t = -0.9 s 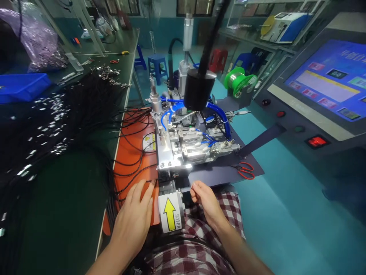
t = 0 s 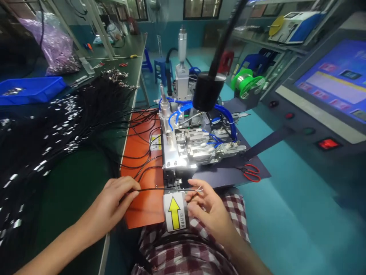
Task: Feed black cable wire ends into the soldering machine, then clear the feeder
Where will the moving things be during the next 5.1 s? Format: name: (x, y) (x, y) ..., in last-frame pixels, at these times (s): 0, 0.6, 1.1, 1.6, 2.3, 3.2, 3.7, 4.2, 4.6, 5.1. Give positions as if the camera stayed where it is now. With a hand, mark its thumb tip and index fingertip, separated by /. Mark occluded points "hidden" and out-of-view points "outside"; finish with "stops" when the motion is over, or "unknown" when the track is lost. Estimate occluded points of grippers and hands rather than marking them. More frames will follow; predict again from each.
red-handled scissors: (248, 172) (248, 172) (248, 172) (248, 172) (248, 172) (251, 168) (243, 188) (228, 205) (206, 228) (205, 228)
black cable with colored wire ends: (157, 189) (186, 196) (187, 190) (183, 191) (183, 191) (185, 192) (183, 189) (184, 192) (184, 192) (185, 195)
left hand: (135, 192)/(139, 192) (189, 197)/(192, 194) (188, 190)/(190, 186) (186, 189)/(185, 193) (184, 190)/(184, 192) (184, 193)/(183, 193) (182, 190)/(181, 191) (182, 192)/(182, 194) (182, 194)/(182, 195) (181, 195)/(183, 198)
right hand: (189, 200)/(191, 186) (195, 194)/(195, 198) (193, 187)/(191, 192) (184, 194)/(187, 200) (190, 188)/(189, 186) (255, 172)/(247, 165) (239, 189)/(233, 189) unknown

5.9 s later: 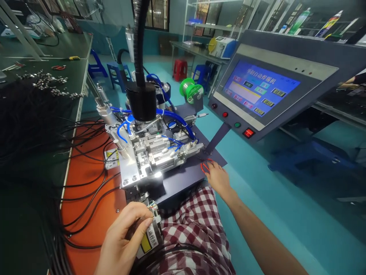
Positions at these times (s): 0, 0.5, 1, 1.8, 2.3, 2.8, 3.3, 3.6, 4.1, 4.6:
right hand: (207, 173)/(205, 167) (152, 229)/(147, 221) (185, 179)/(179, 178) (157, 208)/(158, 213) (156, 215)/(159, 220) (157, 212)/(160, 222) (155, 218)/(159, 221) (155, 216)/(160, 222) (156, 216)/(158, 220) (160, 211)/(163, 218)

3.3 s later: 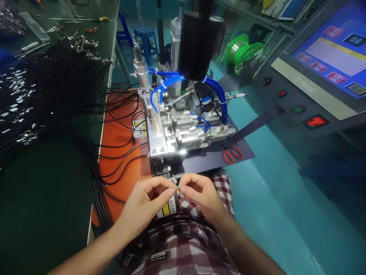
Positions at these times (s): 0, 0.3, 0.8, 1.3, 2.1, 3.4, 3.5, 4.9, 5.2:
black cable with colored wire ends: (176, 189) (176, 190) (175, 189) (175, 190) (172, 185) (167, 169) stops
left hand: (177, 189)/(177, 193) (177, 191)/(177, 196) (177, 189)/(176, 194) (178, 189)/(176, 196) (171, 187)/(174, 188) (156, 177)/(166, 170) stops
right hand: (180, 188)/(182, 191) (180, 187)/(184, 193) (180, 186)/(182, 191) (184, 183)/(187, 190) (176, 182)/(179, 190) (172, 165)/(174, 170) stops

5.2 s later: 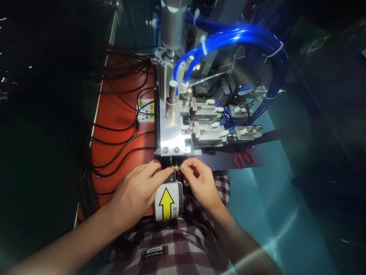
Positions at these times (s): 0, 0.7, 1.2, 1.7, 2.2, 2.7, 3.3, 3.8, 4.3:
right hand: (182, 166)/(183, 171) (182, 164)/(182, 172) (182, 165)/(182, 172) (183, 164)/(182, 171) (180, 173)/(181, 180) (183, 163)/(181, 168) (182, 164)/(180, 170) stops

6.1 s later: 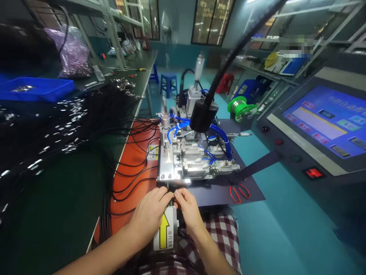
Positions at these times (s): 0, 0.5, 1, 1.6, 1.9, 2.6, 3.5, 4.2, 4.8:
black cable with colored wire ends: (173, 194) (171, 194) (154, 201) (151, 199) hidden hidden hidden hidden hidden
black cable with colored wire ends: hidden hidden hidden hidden hidden hidden (130, 219) (183, 206) (180, 202)
left hand: (163, 203)/(174, 198) (161, 204)/(172, 200) (137, 224)/(145, 202) (138, 219)/(145, 199) (143, 196)/(149, 184) (88, 250)/(97, 271) (116, 220)/(120, 221) (184, 207)/(185, 202) (182, 201)/(180, 210)
right hand: (175, 190)/(176, 199) (175, 191)/(177, 200) (175, 191)/(177, 201) (191, 194)/(188, 201) (192, 200)/(191, 208) (199, 204)/(198, 214) (189, 210)/(190, 217) (191, 212)/(191, 208) (189, 199)/(186, 205)

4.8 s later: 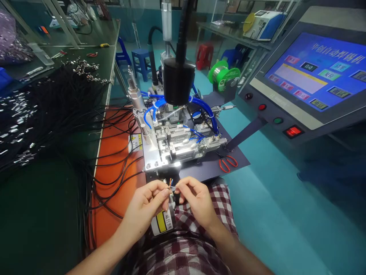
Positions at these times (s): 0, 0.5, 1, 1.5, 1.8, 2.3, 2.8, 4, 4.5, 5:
black cable with colored wire ends: (170, 189) (167, 190) (167, 192) (168, 192) (167, 191) (167, 192) stops
left hand: (172, 188)/(172, 197) (169, 191)/(169, 201) (169, 194)/(170, 201) (172, 192)/(165, 200) (170, 192)/(163, 200) (168, 193)/(170, 193) (168, 191)/(166, 195) (166, 192)/(163, 201) stops
right hand: (179, 184)/(177, 190) (171, 190)/(170, 197) (175, 186)/(171, 187) (176, 183)/(176, 187) (172, 189)/(175, 191) (170, 193)/(172, 198) (171, 193)/(171, 195) (168, 195)/(171, 198) (168, 193)/(170, 195) (175, 187)/(176, 194)

